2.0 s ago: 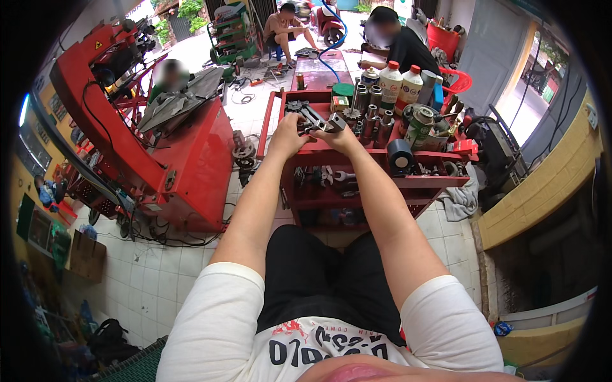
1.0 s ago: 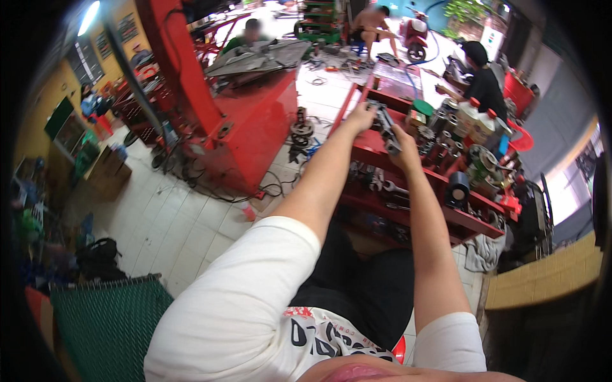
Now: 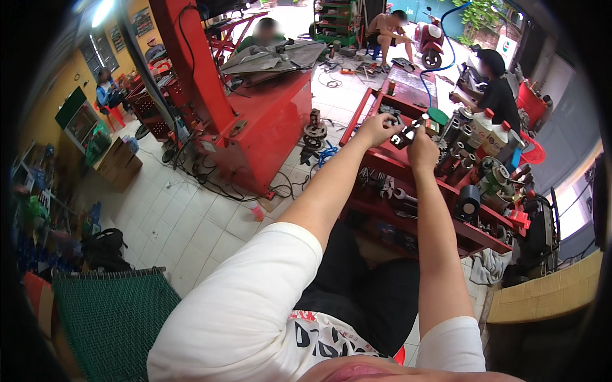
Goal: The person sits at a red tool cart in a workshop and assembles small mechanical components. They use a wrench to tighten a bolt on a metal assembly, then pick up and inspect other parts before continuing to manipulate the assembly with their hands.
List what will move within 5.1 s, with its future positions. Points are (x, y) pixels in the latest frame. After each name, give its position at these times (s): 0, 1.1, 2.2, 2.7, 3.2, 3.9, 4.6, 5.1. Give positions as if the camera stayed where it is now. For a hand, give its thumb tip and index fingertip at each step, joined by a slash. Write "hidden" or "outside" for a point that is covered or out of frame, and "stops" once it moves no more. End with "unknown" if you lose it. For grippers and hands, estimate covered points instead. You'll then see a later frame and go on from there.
long dark bolt with pin tip: (420, 121) (401, 114) (399, 114) (402, 118) (406, 117) (408, 120) (400, 117) (403, 113)
short threaded metal sleeve: (411, 129) (397, 126) (395, 125) (398, 128) (398, 129) (404, 128) (397, 126) (399, 124)
left hand: (402, 128)/(396, 123) (395, 125)/(397, 120) (397, 129)/(393, 106) (379, 104)/(390, 107) (394, 101)/(403, 107) (398, 137)/(408, 128) (396, 135)/(403, 127) (398, 130)/(405, 123)
right hand: (417, 138)/(419, 134) (411, 140)/(411, 136) (408, 142)/(409, 136) (409, 147)/(410, 140) stops

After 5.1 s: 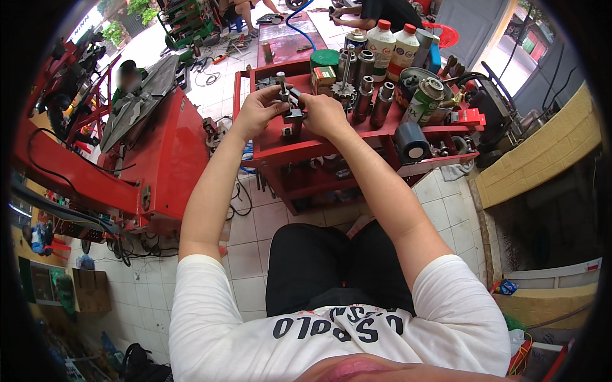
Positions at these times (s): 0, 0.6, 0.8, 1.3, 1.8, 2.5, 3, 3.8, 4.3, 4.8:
long dark bolt with pin tip: (282, 82) (253, 77) (261, 83) (288, 104) (293, 105) (296, 103) stops
short threaded metal sleeve: (285, 96) (264, 95) (269, 94) (278, 102) (282, 106) (285, 104) (283, 104) (284, 105) (283, 98) (287, 100)
left hand: (288, 105)/(292, 91) (262, 83)/(272, 82) (274, 89)/(278, 87) (291, 108)/(290, 101) (289, 114)/(289, 103) (292, 110)/(293, 100) (290, 108)/(289, 97) (289, 109)/(292, 100) (289, 103)/(287, 96) (293, 105)/(291, 97)
right hand: (309, 115)/(305, 106) (308, 120)/(315, 106) (306, 119)/(314, 105) (297, 112)/(305, 105) (294, 103)/(306, 110) (298, 96)/(306, 103) (299, 91)/(308, 104) (297, 94)/(306, 102) stops

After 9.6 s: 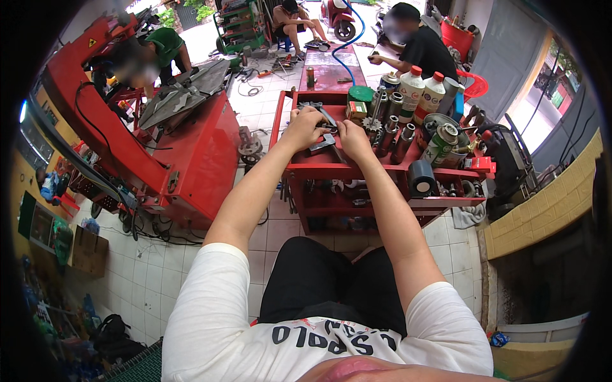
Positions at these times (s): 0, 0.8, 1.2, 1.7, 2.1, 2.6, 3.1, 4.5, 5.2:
left hand: (328, 131)/(327, 124) (326, 128)/(324, 123) (325, 126)/(323, 125) (325, 128)/(324, 127) (326, 130)/(324, 125) (328, 129)/(326, 124) (327, 128)/(325, 122) (326, 127)/(325, 121) (321, 119)/(319, 120)

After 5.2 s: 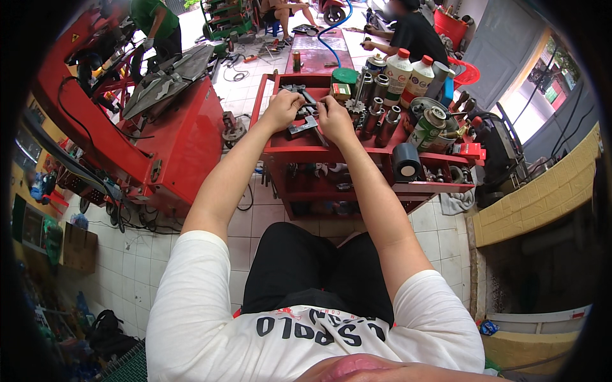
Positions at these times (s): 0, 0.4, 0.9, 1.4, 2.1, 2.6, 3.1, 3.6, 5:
long dark bolt with pin tip: (317, 103) (317, 103) (317, 104) (317, 107) (319, 106) (319, 106) (320, 104) (319, 104) (316, 86)
right hand: (317, 105)/(322, 103) (316, 104)/(322, 100) (318, 102)/(322, 101) (318, 106)/(322, 105) (321, 103)/(327, 107) (324, 99)/(330, 110) (322, 100)/(322, 103) (324, 104)/(325, 99) (329, 96)/(333, 94)

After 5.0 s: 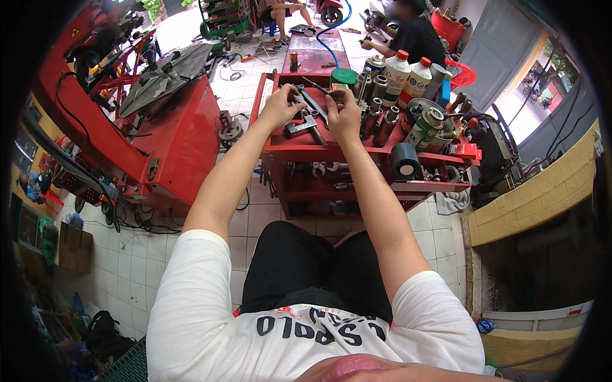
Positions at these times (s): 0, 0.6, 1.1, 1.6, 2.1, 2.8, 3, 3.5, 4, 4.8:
long dark bolt with pin tip: (317, 86) (326, 91) (323, 98) (326, 97) (322, 100) (311, 106) (314, 106) (307, 106) (308, 111) (311, 110)
short threaded metal sleeve: (294, 99) (281, 88) (270, 82) (271, 83) (271, 83) (273, 87) (284, 86) stops
left hand: (305, 105)/(296, 94) (287, 89)/(286, 87) (278, 83)/(275, 81) (280, 84)/(275, 82) (280, 84)/(276, 82) (285, 86)/(280, 84) (294, 85)/(289, 84) (290, 86)/(285, 84) stops
right hand: (329, 96)/(333, 94) (337, 93)/(338, 91) (325, 98)/(331, 99) (318, 101)/(324, 102) (314, 105)/(322, 104) (305, 112)/(314, 103) (315, 108)/(320, 103) (308, 115)/(316, 107) (311, 123)/(318, 114) (315, 121)/(320, 115)

